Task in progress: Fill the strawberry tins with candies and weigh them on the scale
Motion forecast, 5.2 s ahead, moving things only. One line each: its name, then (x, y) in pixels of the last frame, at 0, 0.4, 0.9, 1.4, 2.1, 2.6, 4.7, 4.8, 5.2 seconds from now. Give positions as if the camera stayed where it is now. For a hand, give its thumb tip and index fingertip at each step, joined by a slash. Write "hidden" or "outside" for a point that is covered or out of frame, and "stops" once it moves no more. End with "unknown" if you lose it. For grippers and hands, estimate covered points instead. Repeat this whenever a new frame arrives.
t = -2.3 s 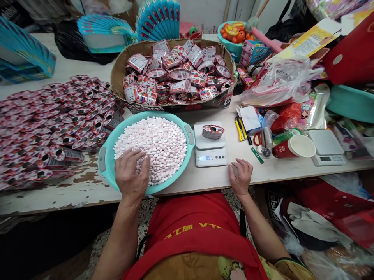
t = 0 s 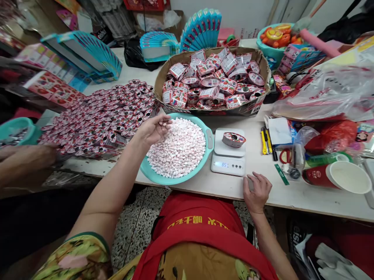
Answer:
strawberry tin: (234, 139) (234, 139) (234, 139) (234, 141) (122, 132) (127, 141) stops
strawberry tin: hidden hidden hidden hidden hidden (208, 82) (185, 132) (185, 132) (192, 133)
left hand: (169, 117)/(170, 120) (226, 137)/(229, 140) (229, 128)/(236, 128) (233, 135)/(237, 127) (129, 131)/(123, 127) (133, 138)/(126, 132) (168, 98)/(170, 111) (170, 97)/(171, 111) (185, 100)/(182, 105)
right hand: (245, 179)/(248, 177) (246, 179)/(248, 177) (246, 180)/(247, 177) (245, 179)/(247, 177) (238, 112)/(245, 103) (206, 84)/(210, 81) (175, 139)/(178, 129) (176, 139)/(179, 129) (181, 138)/(185, 130)

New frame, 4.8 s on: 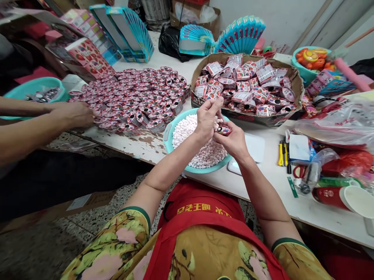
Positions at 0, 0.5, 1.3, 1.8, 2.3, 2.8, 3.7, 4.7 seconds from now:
strawberry tin: (223, 130) (230, 131) (246, 133) (223, 130) (224, 128) (237, 128) (264, 137) (260, 139)
handful of white candies: hidden hidden hidden (205, 118) (218, 122) (206, 116) hidden hidden
left hand: (223, 96)/(219, 108) (236, 101)/(231, 105) (219, 131)/(216, 130) (201, 94)/(206, 110) (226, 100)/(220, 114) (211, 96)/(209, 110) (208, 130)/(209, 131) (208, 124)/(204, 129)
right hand: (213, 134)/(215, 126) (218, 134)/(221, 128) (237, 142)/(244, 134) (216, 140)/(221, 133) (213, 137)/(216, 129) (222, 138)/(228, 130) (249, 144)/(256, 139) (274, 96)/(275, 95)

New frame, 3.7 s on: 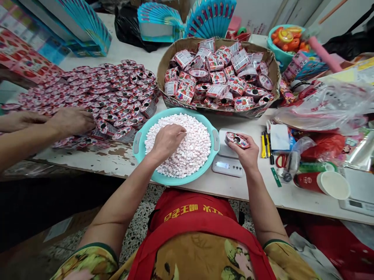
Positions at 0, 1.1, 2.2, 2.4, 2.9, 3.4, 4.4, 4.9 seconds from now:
strawberry tin: hidden (244, 94) (190, 138) (190, 137) (192, 136) (193, 137) (206, 132) (200, 137)
left hand: (183, 133)/(185, 133) (181, 127)/(178, 132) (193, 101)/(185, 110) (193, 97)/(186, 107) (194, 97)/(187, 107) (197, 96)/(191, 107) (194, 131)/(191, 130) (176, 103)/(175, 118)
right hand: (229, 143)/(236, 135) (246, 88)/(249, 85) (183, 141)/(185, 131) (183, 140)/(186, 131) (185, 139)/(188, 128) (185, 138)/(187, 125) (201, 136)/(207, 122) (194, 141)/(199, 128)

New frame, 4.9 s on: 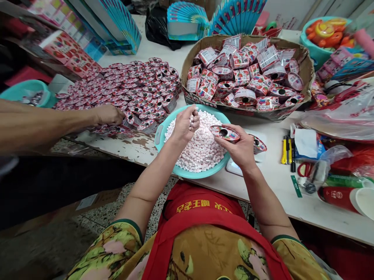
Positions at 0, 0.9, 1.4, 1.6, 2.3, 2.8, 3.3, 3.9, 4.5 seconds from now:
strawberry tin: (259, 145) (259, 145) (259, 145) (261, 146) (211, 117) (232, 145) (283, 165) (253, 163) (292, 175)
strawberry tin: (225, 134) (216, 136) (283, 164) (287, 170) (256, 141) stops
left hand: (200, 100)/(198, 115) (214, 87)/(213, 104) (230, 126)/(230, 123) (250, 144)/(258, 137) (207, 100)/(212, 107) (232, 124)/(227, 134) (207, 132)/(210, 131) (244, 164)/(254, 156) (205, 136)/(205, 134)
right hand: (215, 138)/(220, 126) (205, 140)/(209, 128) (274, 165)/(286, 156) (280, 167)/(291, 162) (257, 139)/(268, 130) (230, 145)/(232, 137) (272, 167)/(282, 157) (239, 168)/(246, 155) (282, 175)/(290, 171)

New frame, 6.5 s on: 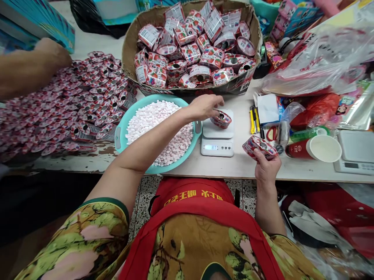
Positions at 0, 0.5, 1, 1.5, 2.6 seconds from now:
strawberry tin: (260, 149) (235, 129) (219, 120) stops
strawberry tin: (221, 119) (151, 75) (106, 136) (93, 132) hidden
strawberry tin: hidden hidden hidden (196, 67) (259, 144)
left hand: (216, 115)/(222, 107) (158, 85)/(147, 70) (116, 142)/(105, 137) (98, 126)/(91, 121) (206, 116)/(209, 115)
right hand: (253, 148)/(261, 144) (227, 132)/(237, 124) (212, 93)/(218, 80) (200, 73)/(203, 67) (255, 148)/(264, 141)

